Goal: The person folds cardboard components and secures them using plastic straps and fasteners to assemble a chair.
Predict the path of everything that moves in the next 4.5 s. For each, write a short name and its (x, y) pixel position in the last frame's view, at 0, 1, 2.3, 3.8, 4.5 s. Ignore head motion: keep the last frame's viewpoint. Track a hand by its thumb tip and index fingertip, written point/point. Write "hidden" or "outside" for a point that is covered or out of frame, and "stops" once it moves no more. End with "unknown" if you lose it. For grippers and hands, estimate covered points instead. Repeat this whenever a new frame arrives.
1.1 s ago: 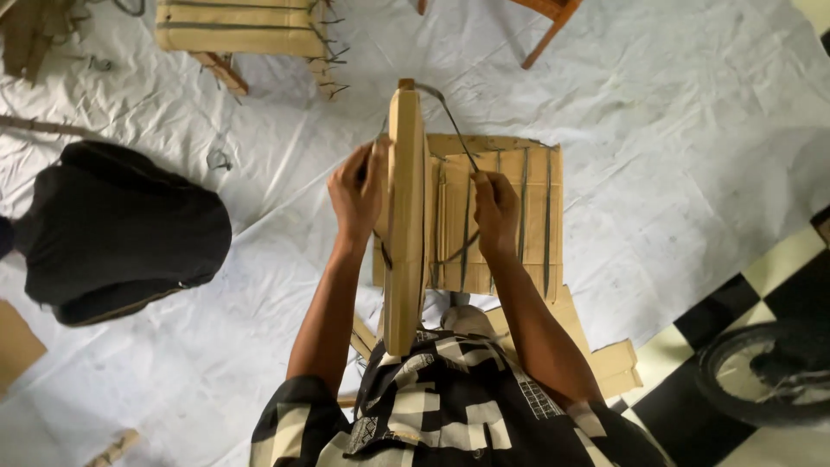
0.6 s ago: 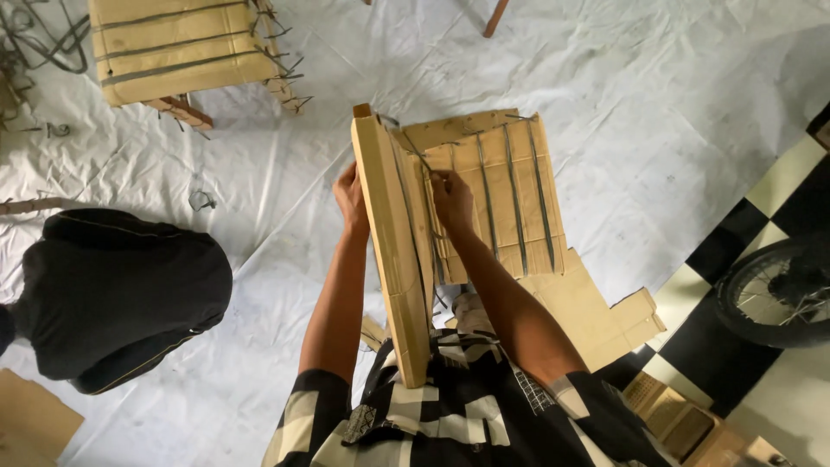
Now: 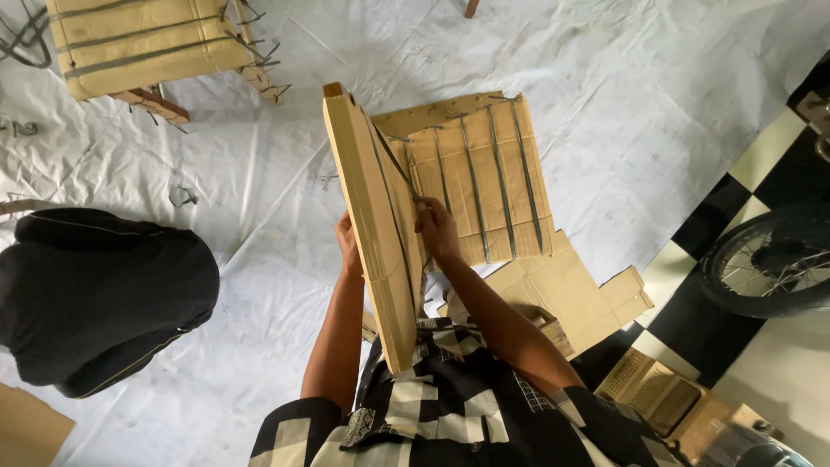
dark gray strap: (394, 161) (391, 173) (389, 188) (388, 189) (382, 196)
left hand: (364, 207)/(369, 213) (363, 248)/(361, 240) (426, 308)/(427, 306) (408, 273)/(411, 276) (409, 278)/(407, 269)
right hand: (421, 206)/(416, 204) (408, 253)/(408, 251) (404, 267)/(411, 279) (412, 289)/(424, 301) (433, 287)/(417, 274)

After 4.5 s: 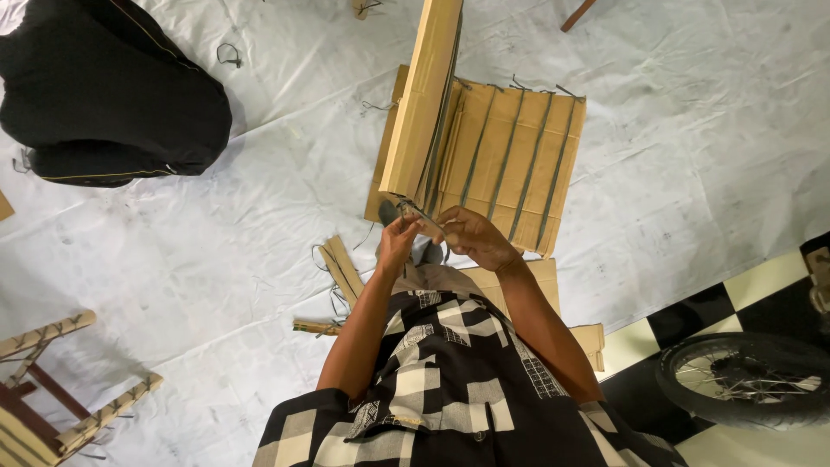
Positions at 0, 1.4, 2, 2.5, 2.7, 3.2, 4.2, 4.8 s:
right hand: (449, 238)/(438, 220) (427, 201)/(429, 195) (408, 211)/(412, 204) (409, 208)/(413, 203) (410, 211)/(417, 197) (401, 211)/(408, 206) (404, 209)/(415, 203) (411, 213)/(407, 206)

